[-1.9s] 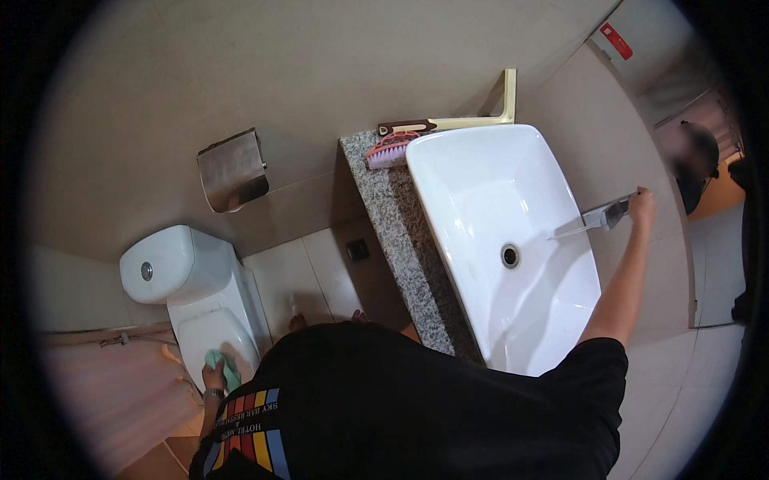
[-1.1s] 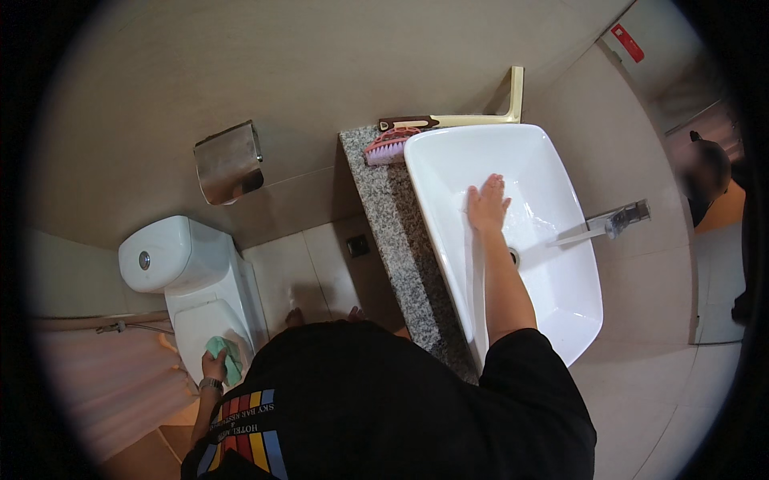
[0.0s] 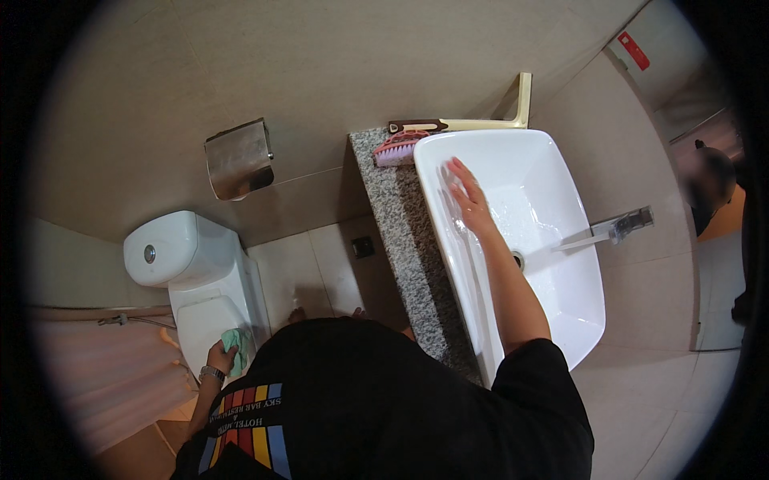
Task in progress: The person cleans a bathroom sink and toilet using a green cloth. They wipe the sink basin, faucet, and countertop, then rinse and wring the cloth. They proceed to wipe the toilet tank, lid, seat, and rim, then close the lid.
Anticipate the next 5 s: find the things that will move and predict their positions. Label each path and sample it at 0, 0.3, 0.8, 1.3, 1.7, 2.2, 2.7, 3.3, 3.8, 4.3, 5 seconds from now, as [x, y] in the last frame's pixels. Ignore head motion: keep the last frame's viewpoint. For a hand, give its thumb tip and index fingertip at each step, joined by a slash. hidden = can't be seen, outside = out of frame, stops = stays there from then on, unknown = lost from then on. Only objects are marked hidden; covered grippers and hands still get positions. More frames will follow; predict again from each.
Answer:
green cloth: [234, 348] [237, 359] [232, 350] [239, 347] [234, 340] [236, 354] [246, 342] stops
left hand: [235, 346]/[233, 341] [240, 361]/[237, 356] [233, 350]/[231, 345] [241, 345]/[241, 342] [236, 341]/[236, 336] [238, 355]/[237, 351] [246, 346]/[246, 344] [249, 339]/[247, 335] [251, 342]/[251, 337] stops
right hand: [454, 189]/[452, 168] [477, 213]/[482, 192] [505, 206]/[523, 193] [591, 232]/[586, 229] [595, 222]/[579, 215] [567, 211]/[564, 206] [459, 207]/[474, 187] [470, 265]/[465, 242] [491, 252]/[492, 230] [591, 227]/[581, 228] [515, 222]/[522, 207]

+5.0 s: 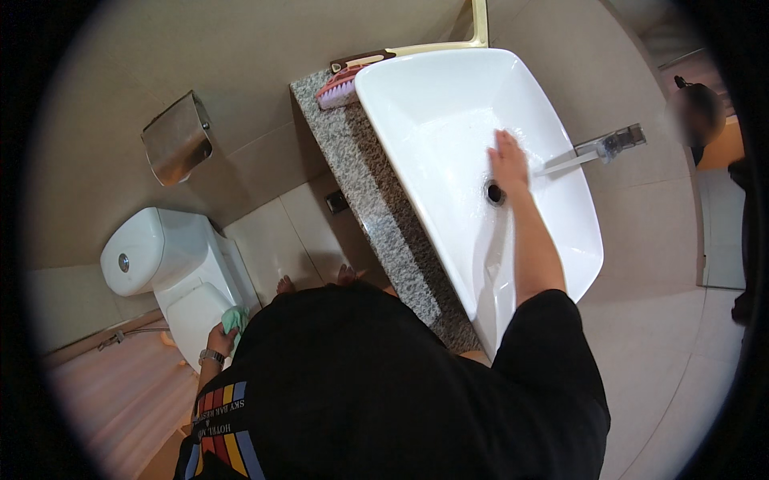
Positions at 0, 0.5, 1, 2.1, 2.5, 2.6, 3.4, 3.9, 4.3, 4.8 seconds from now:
green cloth: [234, 322] [228, 328] [240, 314] [121, 245] [120, 249] [122, 248] [124, 236] [119, 276] [123, 280] [129, 242]
left hand: [236, 331]/[235, 326] [230, 332]/[229, 328] [240, 317]/[236, 312] [142, 239]/[126, 241] [146, 248]/[127, 250] [149, 245]/[130, 248] [143, 225]/[128, 226] [131, 272]/[118, 268] [138, 272]/[125, 274] [147, 228]/[130, 226]
right hand: [486, 148]/[491, 131] [567, 167]/[560, 175] [623, 129]/[643, 125] [473, 155]/[477, 151] [499, 180]/[505, 188] [498, 179]/[509, 185] [492, 166]/[513, 184] [485, 172]/[506, 189] stops

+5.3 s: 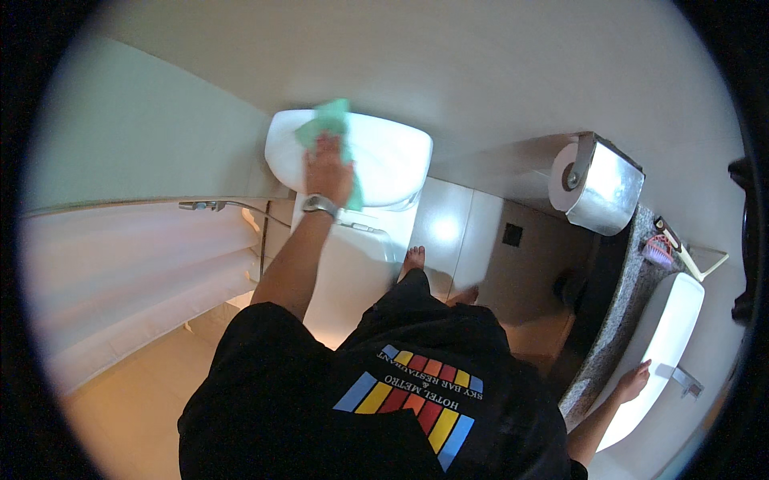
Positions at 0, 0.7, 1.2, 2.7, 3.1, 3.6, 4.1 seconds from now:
green cloth: [329, 136] [291, 160] [333, 180] [335, 195] [424, 228] [307, 182] [308, 189]
left hand: [352, 163]/[337, 137] [317, 168]/[289, 157] [357, 205]/[348, 188] [465, 337]/[453, 337] [456, 337]/[446, 335] [457, 332]/[448, 331] [459, 330]/[451, 331]
right hand: [650, 360]/[643, 367] [658, 364]/[658, 365] [471, 242]/[468, 230] [345, 210]/[342, 199] [428, 229]/[422, 224] [321, 189]/[314, 176] [312, 186]/[308, 187]

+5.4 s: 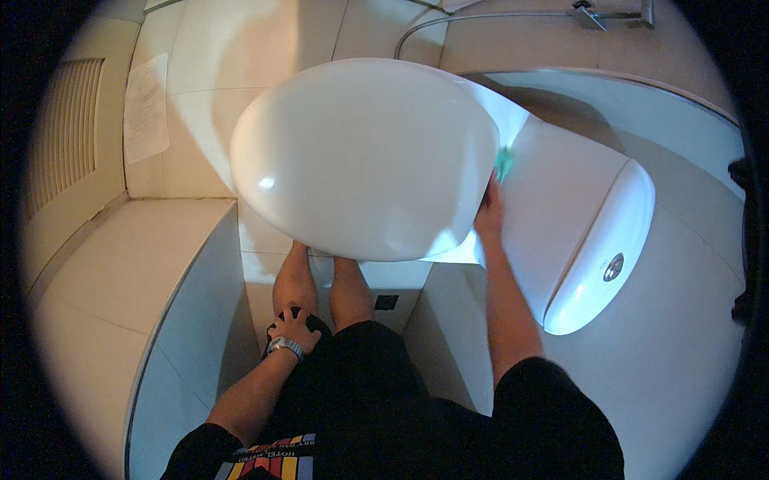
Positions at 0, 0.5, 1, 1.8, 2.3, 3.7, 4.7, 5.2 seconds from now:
green cloth: [503, 164] [463, 242] [442, 259] [494, 252] [532, 250] [535, 146] [509, 137] [449, 190]
left hand: [318, 335]/[304, 313] [314, 335]/[300, 312] [312, 334]/[297, 311] [308, 332]/[295, 309] [310, 330]/[298, 308] [318, 327]/[304, 308] [303, 305]/[292, 300] [221, 163]/[227, 166]
right hand: [481, 195]/[492, 169] [430, 254]/[444, 240] [435, 253]/[446, 252] [511, 262]/[508, 248] [551, 254]/[547, 240] [543, 158]/[542, 137] [497, 167]/[491, 161] [397, 210]/[421, 194]

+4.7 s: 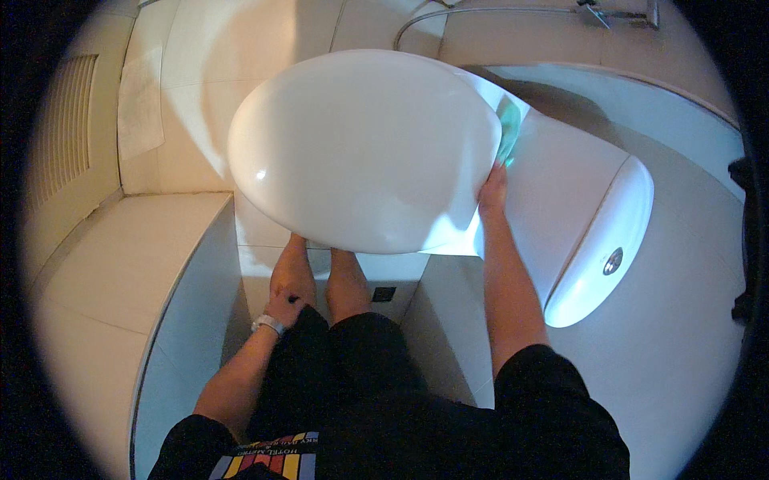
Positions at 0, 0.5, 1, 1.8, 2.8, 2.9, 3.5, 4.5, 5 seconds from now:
green cloth: [507, 131] [448, 182] [480, 131] [415, 229] [494, 158] [499, 130] [248, 161] [337, 259] [476, 241]
white toilet lid: [365, 152] [365, 152] [358, 153] [361, 152] [584, 236] [573, 242] stops
white toilet seat: hidden hidden hidden hidden [361, 153] [361, 153] [361, 153] [476, 218] [568, 241]
left hand: [301, 299]/[289, 294] [219, 155]/[225, 158] [227, 135]/[233, 140] [213, 122]/[224, 147] [570, 379]/[577, 356] [533, 347]/[540, 329] [214, 204]/[213, 197] [398, 394]/[419, 355] [371, 329]/[373, 299]
right hand: [495, 161]/[489, 154] [396, 202]/[420, 186] [438, 163]/[470, 148] [424, 263]/[430, 239] [503, 177]/[515, 154] [492, 152]/[507, 131] [255, 200]/[242, 171] [359, 315]/[361, 288] [483, 248]/[502, 229]

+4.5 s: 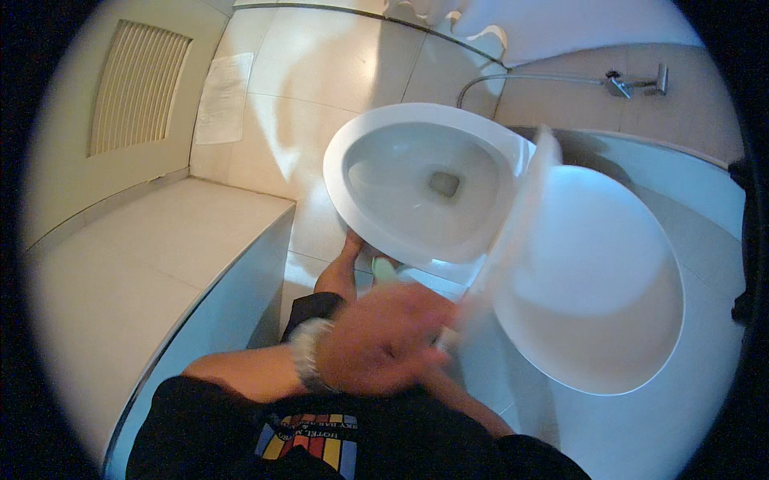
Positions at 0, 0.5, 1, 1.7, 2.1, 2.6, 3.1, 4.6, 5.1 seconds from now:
green cloth: [384, 271] [505, 274] [520, 144] [366, 115] [394, 250] [471, 264] [536, 198] [643, 264] [537, 332]
white toilet seat: [505, 245] [583, 279] stops
left hand: [430, 349]/[452, 313] [407, 326]/[412, 304] [358, 316]/[356, 309] [349, 318]/[349, 316] [346, 313]/[347, 312] [344, 310]/[346, 309] [346, 303]/[348, 304] [355, 293]/[358, 296] [354, 294]/[356, 298]
right hand: [394, 323]/[400, 300] [510, 280]/[529, 267] [494, 131]/[530, 140] [329, 145]/[354, 117] [385, 287]/[386, 260] [439, 261]/[468, 262] [530, 213]/[529, 210] [643, 300]/[649, 281] [532, 357]/[536, 345]

